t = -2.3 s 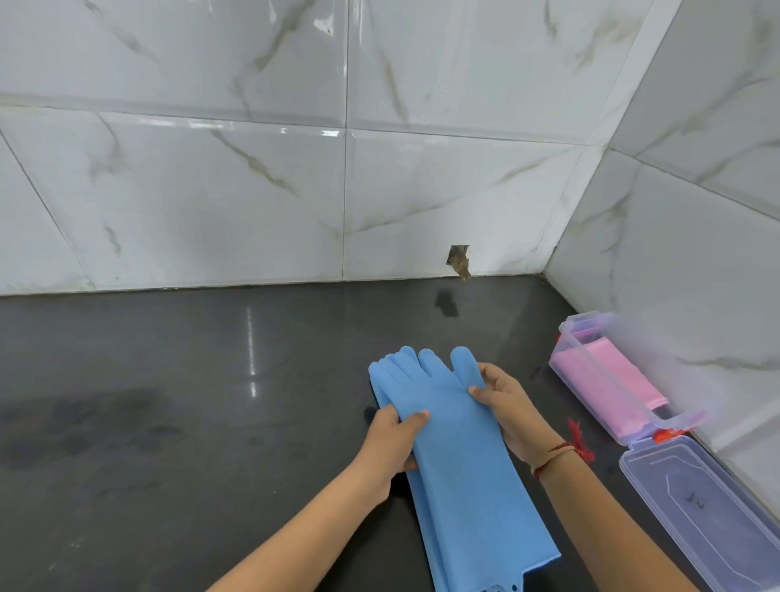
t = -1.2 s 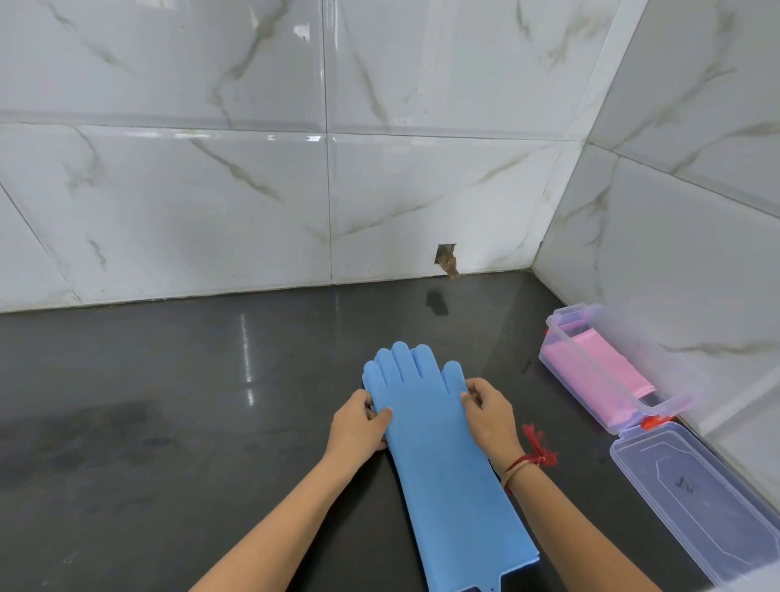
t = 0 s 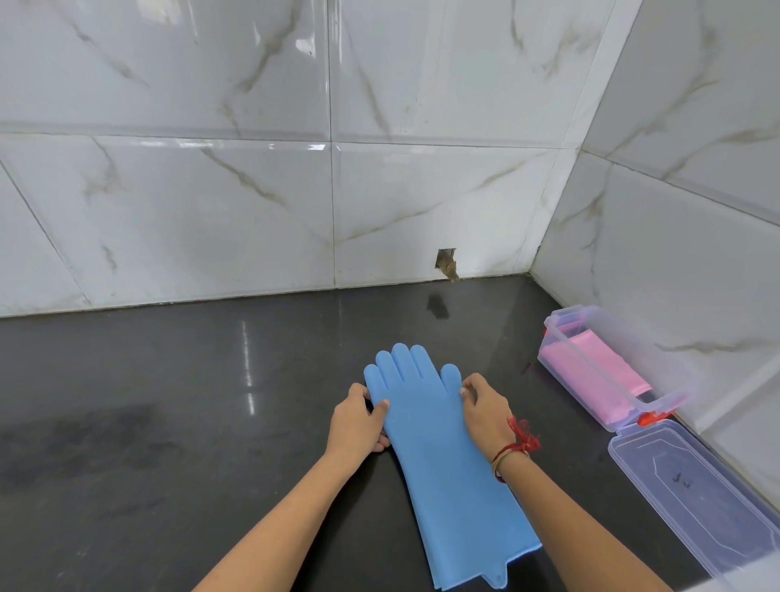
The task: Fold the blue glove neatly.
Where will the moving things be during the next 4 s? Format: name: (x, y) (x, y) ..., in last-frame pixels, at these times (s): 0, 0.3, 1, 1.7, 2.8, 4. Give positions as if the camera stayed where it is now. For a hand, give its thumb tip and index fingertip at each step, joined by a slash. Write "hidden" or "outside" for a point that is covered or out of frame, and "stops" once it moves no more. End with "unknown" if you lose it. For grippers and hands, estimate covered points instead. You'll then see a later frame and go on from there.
blue rubber glove: (446, 464) (447, 462) (444, 466) (444, 470) (437, 434) (426, 451)
left hand: (382, 399)/(375, 401) (385, 396)/(374, 397) (404, 493)/(416, 468) (404, 512)/(413, 461) (427, 525)/(418, 463) (410, 473)/(365, 500)
right hand: (468, 388)/(463, 398) (468, 388)/(464, 383) (483, 446)/(480, 446) (506, 516)/(478, 497) (470, 428)/(487, 459) (457, 452)/(462, 457)

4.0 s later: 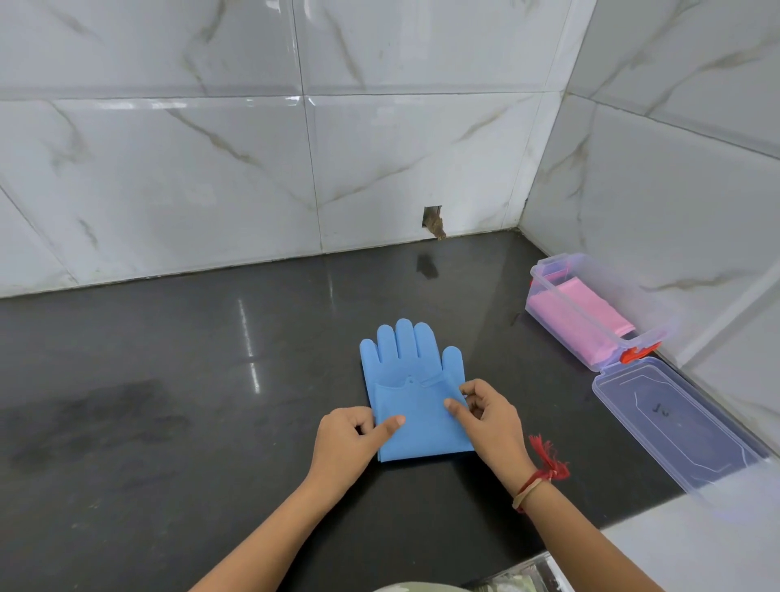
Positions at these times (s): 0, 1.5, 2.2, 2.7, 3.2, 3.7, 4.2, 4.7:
blue rubber glove: (416, 397) (420, 404) (418, 403) (420, 404) (418, 393) (412, 392) (412, 379) (413, 371)
left hand: (400, 417)/(359, 444) (393, 417)/(390, 410) (375, 408)/(384, 393) (376, 488)/(390, 403) (384, 425)/(384, 422) (364, 369)/(349, 404) (382, 375)/(358, 366) (419, 389)/(407, 350)
right hand: (446, 397)/(450, 401) (447, 411)/(446, 390) (449, 400)/(442, 384) (456, 402)/(450, 399) (458, 420)/(446, 394) (454, 396)/(462, 416) (451, 375)/(456, 391) (433, 367)/(438, 339)

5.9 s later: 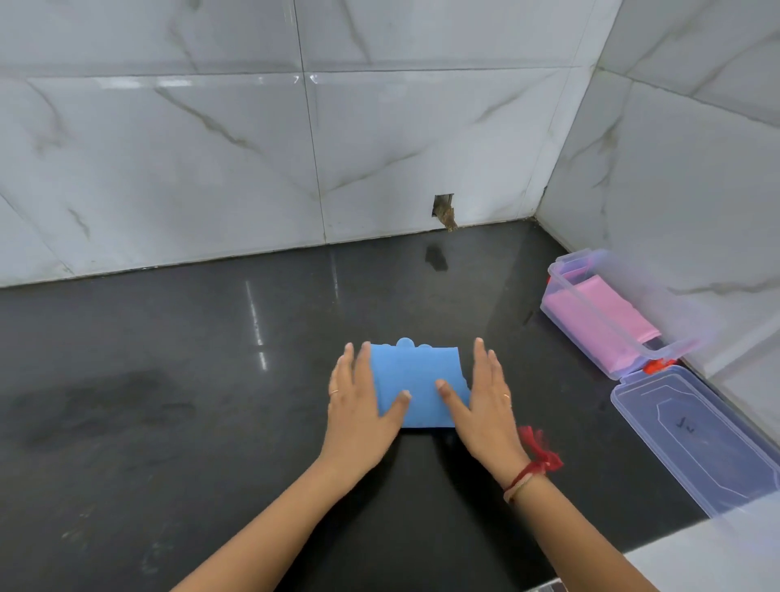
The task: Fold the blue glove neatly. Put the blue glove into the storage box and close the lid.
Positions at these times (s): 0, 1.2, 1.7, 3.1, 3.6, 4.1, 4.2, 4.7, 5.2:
blue rubber glove: (418, 385) (493, 331) (650, 253) (599, 312) (587, 324) (601, 320) (606, 304) stops
translucent purple box lid: (698, 439) (698, 439) (698, 439) (698, 439) (698, 439) (698, 439) (698, 439) (704, 434) (628, 473)
left hand: (405, 388)/(363, 340) (467, 319)/(461, 307) (621, 235)/(612, 226) (566, 271)/(576, 265) (588, 294)/(592, 279) (593, 298)/(595, 280) (616, 304)/(625, 274) (641, 453)/(647, 433) (586, 490)/(584, 484)
right hand: (439, 379)/(478, 338) (518, 348)/(508, 328) (665, 273)/(664, 244) (612, 322)/(619, 322) (591, 319)/(581, 295) (608, 315)/(600, 293) (641, 307)/(637, 291) (699, 499)/(694, 475) (644, 540)/(654, 539)

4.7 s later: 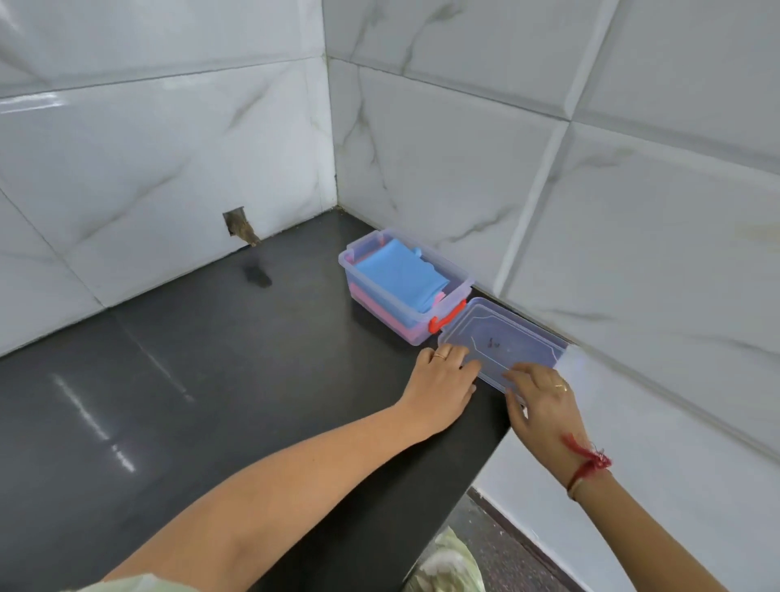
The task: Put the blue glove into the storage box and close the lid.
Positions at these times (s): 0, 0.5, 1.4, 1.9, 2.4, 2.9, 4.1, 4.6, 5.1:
translucent purple box lid: (502, 345) (457, 409) (396, 274) (405, 271) (407, 274) (406, 273) (404, 263) stops
left hand: (469, 382)/(469, 363) (432, 442)/(430, 438) (352, 235)/(356, 236) (358, 232)/(358, 242) (365, 237)/(364, 239) (372, 237)/(351, 255) (432, 342)/(434, 289) (441, 313)/(437, 306) (451, 309)/(445, 298)
right hand: (514, 397)/(505, 380) (482, 457)/(489, 452) (433, 246)/(433, 257) (445, 246)/(442, 253) (449, 252)/(443, 263) (449, 251)/(442, 264) (464, 267)/(456, 292) (482, 290)/(463, 271) (470, 283)/(459, 285)

